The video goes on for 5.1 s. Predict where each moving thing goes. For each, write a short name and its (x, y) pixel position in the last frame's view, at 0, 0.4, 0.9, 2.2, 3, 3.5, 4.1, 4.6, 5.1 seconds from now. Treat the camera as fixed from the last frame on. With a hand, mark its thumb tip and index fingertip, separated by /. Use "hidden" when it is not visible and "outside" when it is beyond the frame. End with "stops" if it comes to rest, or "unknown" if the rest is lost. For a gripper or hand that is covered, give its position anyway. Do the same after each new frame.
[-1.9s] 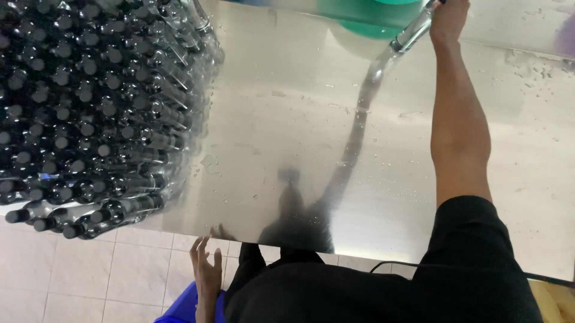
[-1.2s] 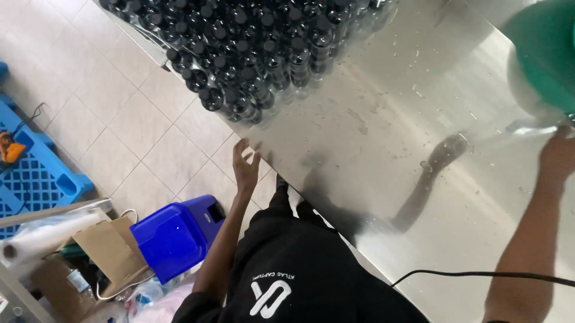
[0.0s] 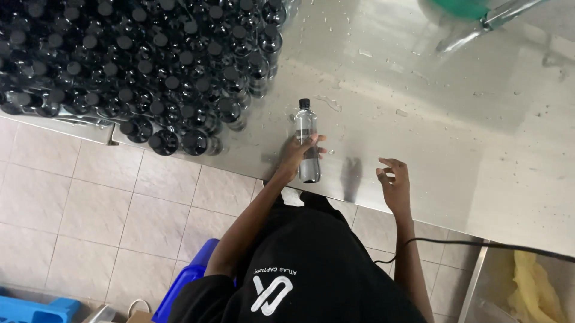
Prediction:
clear bottle with black cap: (307, 144) (325, 141) (355, 155) (340, 174) (390, 203) (398, 163) (479, 102) (525, 24) (508, 27)
left hand: (316, 135)/(315, 130) (336, 133)/(331, 127) (357, 174)/(361, 148) (349, 185)/(352, 177) (394, 218)/(389, 217) (407, 182)/(397, 161) (442, 127)/(463, 88) (352, 150)/(328, 134) (301, 161)/(289, 147)
right hand: (379, 168)/(381, 159) (383, 150)/(382, 141) (389, 143)/(380, 123) (374, 163)/(371, 144) (437, 206)/(432, 192) (413, 164)/(411, 165) (493, 94)/(486, 95) (538, 5)/(540, 9) (481, 22)/outside

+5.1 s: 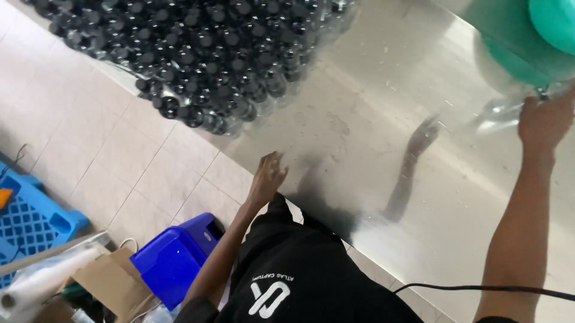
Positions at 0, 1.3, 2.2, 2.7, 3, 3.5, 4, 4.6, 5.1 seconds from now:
clear bottle with black cap: (550, 105) (569, 107) stops
clear bottle with black cap: hidden (314, 142) (322, 179) (325, 190) (322, 211) (374, 200) (473, 177) (571, 129) (563, 130)
left hand: (286, 169)/(282, 152) (326, 141)/(334, 142) (319, 195)/(329, 187) (322, 211)/(326, 201) (314, 229)/(337, 222) (380, 198)/(385, 196) (447, 190)/(473, 165) (328, 180)/(332, 157) (284, 168)/(284, 152)
right hand: (531, 92)/outside (346, 149)/(348, 140) (361, 188)/(372, 171) (370, 192)/(380, 192) (364, 245)/(375, 237) (408, 216)/(409, 231) (517, 187)/(510, 183) outside (479, 91)/(489, 84)

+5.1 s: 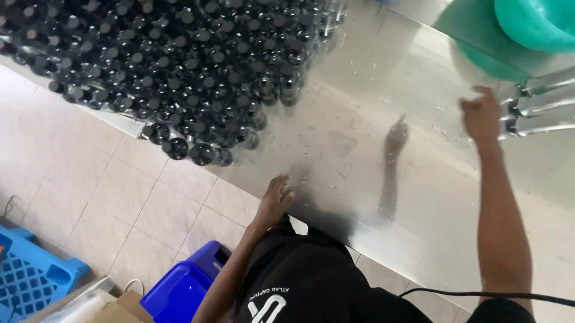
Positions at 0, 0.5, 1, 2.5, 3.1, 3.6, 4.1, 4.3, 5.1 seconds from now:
clear bottle with black cap: (288, 88) (289, 88) (317, 169) (335, 197) (345, 215) (380, 243) (416, 225) (436, 209) (540, 143)
left hand: (291, 194)/(288, 177) (279, 183)/(276, 163) (334, 169)/(336, 160) (341, 218)/(349, 191) (349, 235)/(350, 223) (399, 268)/(385, 261) (431, 232)/(433, 231) (441, 209)/(450, 211) (364, 200)/(372, 179)
right hand: (463, 98)/(471, 91) (281, 100)/(296, 85) (355, 148)/(350, 138) (377, 187)/(389, 214) (388, 222)/(386, 236) (438, 252)/(427, 253) (425, 251)/(433, 262) (473, 227)/(451, 236) (567, 134)/(573, 135)

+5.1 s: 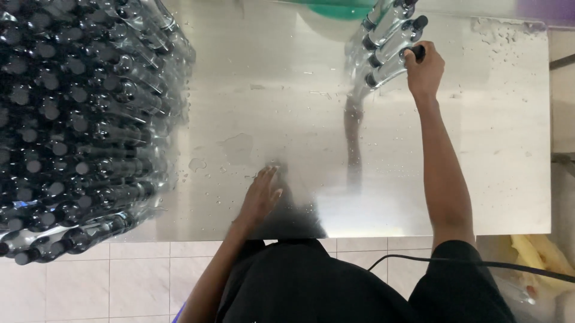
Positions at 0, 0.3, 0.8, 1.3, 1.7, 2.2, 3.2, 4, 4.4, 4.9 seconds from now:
clear bottle with black cap: (115, 194) (115, 194) (115, 194) (115, 194) (115, 194) (165, 196) (203, 207) (211, 209) (209, 210) (222, 221)
left hand: (280, 191)/(277, 168) (247, 211)/(243, 192) (245, 217)/(239, 200) (213, 218)/(209, 208) (147, 194)/(111, 205) (181, 199)/(168, 188) (214, 219)/(216, 200) (220, 220)/(226, 206) (216, 219)/(225, 208) (228, 238)/(238, 214)
right hand: (408, 51)/(414, 49) (438, 58)/(414, 46) (418, 58)/(405, 46) (406, 97)/(407, 86) (221, 160)/(222, 150) (251, 181)/(251, 179) (234, 188)/(227, 172) (264, 165)/(282, 178) (251, 185)/(257, 171) (255, 194)/(267, 207)

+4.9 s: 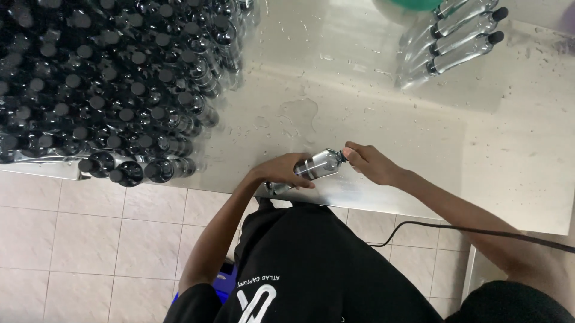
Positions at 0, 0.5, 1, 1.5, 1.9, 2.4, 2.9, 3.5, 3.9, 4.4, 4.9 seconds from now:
clear bottle with black cap: (305, 171) (322, 198) (346, 182) (401, 136) (451, 86) (460, 71) (453, 75) stops
clear bottle with black cap: hidden hidden hidden hidden hidden hidden (187, 106) (192, 117) (233, 150) (268, 148) (277, 155)
left hand: (314, 186)/(316, 169) (328, 222)/(334, 211) (351, 191)/(351, 180) (389, 146)/(405, 125) (350, 159)/(350, 137) (314, 167)/(312, 148) (208, 140)/(223, 128) (217, 143)/(185, 125) (257, 141)/(266, 136) (285, 142)/(291, 140) (292, 164)/(295, 150)
right hand: (346, 148)/(350, 163) (369, 206)/(376, 185) (377, 177)/(385, 190) (442, 126)/(433, 129) (468, 75)/(474, 75) (472, 64)/(498, 50) (306, 133)/(303, 122) (201, 129)/(207, 109) (258, 152)/(257, 138) (329, 141)/(327, 138) (316, 134)/(314, 119)

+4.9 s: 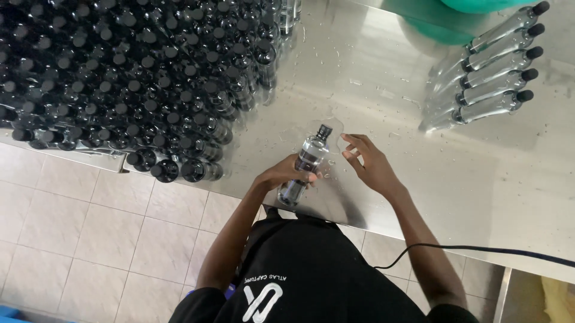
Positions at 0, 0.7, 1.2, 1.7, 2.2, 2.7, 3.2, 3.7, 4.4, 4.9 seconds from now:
clear bottle with black cap: (305, 167) (266, 182) (248, 208) (279, 185) (273, 207) (278, 190) (270, 223) (268, 202) (293, 159) (386, 163)
left hand: (318, 178)/(321, 165) (283, 184)/(287, 178) (258, 221)/(268, 209) (287, 204)/(292, 177) (282, 226)/(297, 204) (289, 206)/(286, 183) (267, 247)/(277, 231) (286, 213)/(287, 203) (296, 168)/(304, 151) (349, 184)/(354, 151)
right hand: (344, 151)/(343, 137) (319, 166)/(314, 154) (301, 194)/(290, 177) (321, 166)/(336, 191) (322, 206)/(314, 183) (314, 168)/(326, 185) (305, 237)/(317, 212) (315, 166)/(323, 182) (331, 150)/(335, 169) (393, 162)/(399, 157)

